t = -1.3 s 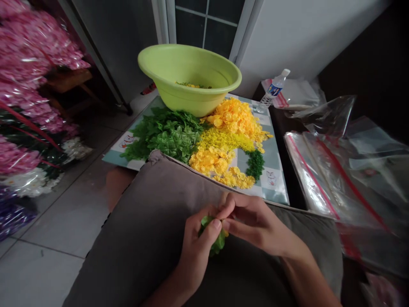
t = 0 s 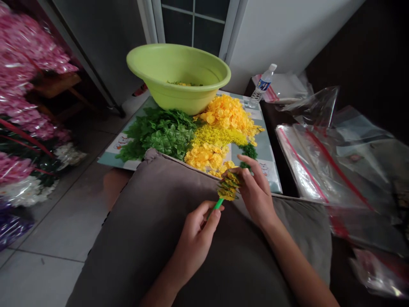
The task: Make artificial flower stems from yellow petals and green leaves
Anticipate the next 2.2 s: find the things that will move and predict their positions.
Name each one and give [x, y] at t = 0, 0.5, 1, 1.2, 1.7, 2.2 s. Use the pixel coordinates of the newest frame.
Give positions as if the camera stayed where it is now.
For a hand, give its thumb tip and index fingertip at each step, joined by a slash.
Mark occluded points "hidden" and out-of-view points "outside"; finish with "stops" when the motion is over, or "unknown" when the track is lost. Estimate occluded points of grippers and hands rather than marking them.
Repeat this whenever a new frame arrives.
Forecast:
yellow and green artificial flower stack: [229, 186] [223, 181] [228, 189] [229, 185] [230, 181] [233, 195]
left hand: [221, 207]/[226, 210] [219, 211]/[221, 222] [218, 212]/[223, 225] [218, 211]/[223, 224] [218, 212]/[224, 221] [220, 213]/[225, 225]
right hand: [243, 170]/[237, 161] [250, 166]/[243, 158] [250, 160]/[244, 156] [240, 165]/[231, 163] [236, 177]/[228, 165] [253, 160]/[254, 155]

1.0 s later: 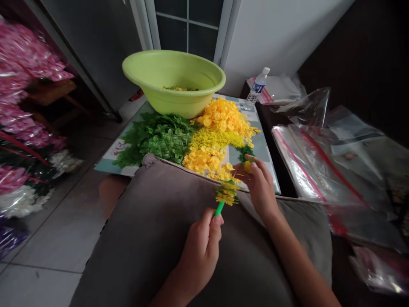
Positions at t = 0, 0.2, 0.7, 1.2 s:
right hand: [247, 162]/[241, 158] [238, 168]/[230, 166] [235, 180]/[226, 169] [250, 163]/[252, 158]

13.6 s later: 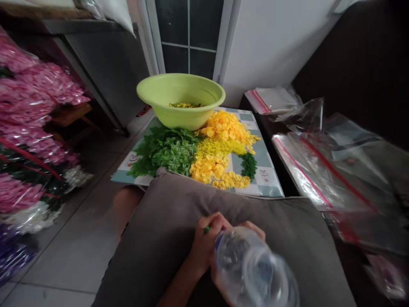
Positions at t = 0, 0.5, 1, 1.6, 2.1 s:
green-handled needle tool: [207, 229] [212, 248] [212, 246] [210, 238] [213, 239]
clear water bottle with blue label: [249, 269] [244, 293] [244, 284] [237, 269] [239, 268]
left hand: [225, 213]/[226, 236] [233, 235]/[246, 253] [227, 231]/[244, 246] [221, 223]/[239, 238] [227, 230]/[245, 243]
right hand: [218, 247]/[231, 233] [241, 275]/[237, 265] [244, 262]/[242, 254] [240, 255]/[239, 248] [238, 260]/[238, 251]

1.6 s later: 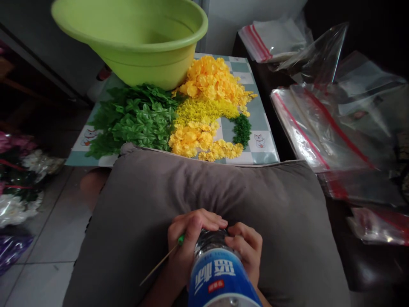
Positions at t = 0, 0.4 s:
left hand: [198, 215]/[222, 234] [203, 229]/[229, 240]

